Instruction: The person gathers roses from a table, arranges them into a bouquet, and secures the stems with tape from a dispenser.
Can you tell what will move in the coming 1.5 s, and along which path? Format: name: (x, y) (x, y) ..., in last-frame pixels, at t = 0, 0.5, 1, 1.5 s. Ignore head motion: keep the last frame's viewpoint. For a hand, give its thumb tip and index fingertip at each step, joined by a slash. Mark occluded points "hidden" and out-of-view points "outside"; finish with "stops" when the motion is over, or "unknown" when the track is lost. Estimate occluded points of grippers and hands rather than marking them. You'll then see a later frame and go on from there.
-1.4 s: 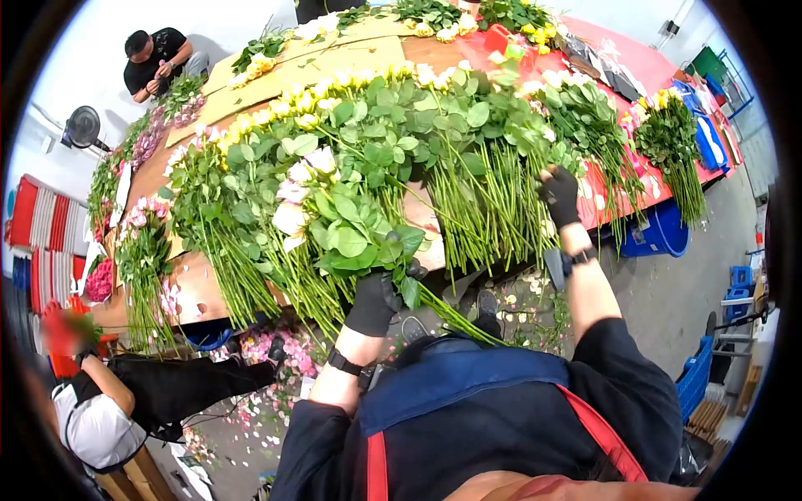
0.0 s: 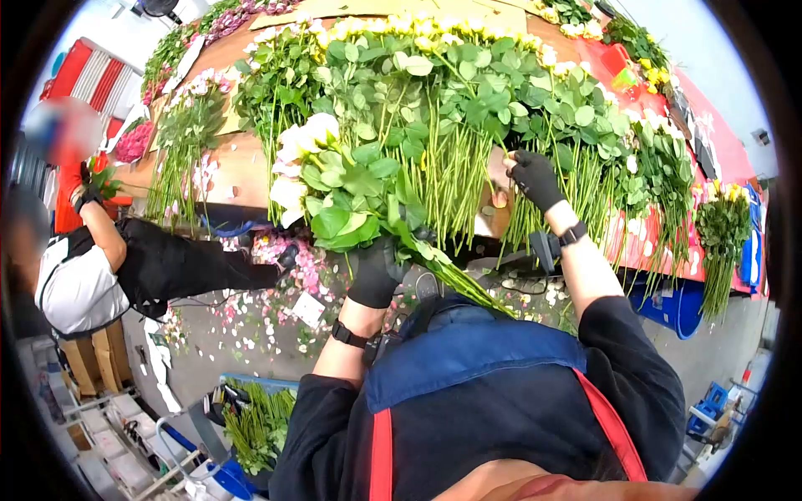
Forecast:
bouquet of pale roses: (355, 203) (344, 221) (293, 226) (231, 229)
long-stemmed yellow rose: (470, 98) (348, 211) (287, 222) (229, 233)
long-stemmed yellow rose: hidden hidden (366, 94) (226, 225)
left hand: (379, 217)/(399, 212) (405, 250)/(390, 217) (338, 245)/(332, 217) (249, 245)/(256, 228)
right hand: (507, 162)/(511, 160) (463, 266)/(462, 256) (387, 131)/(392, 132) (269, 263)/(269, 259)

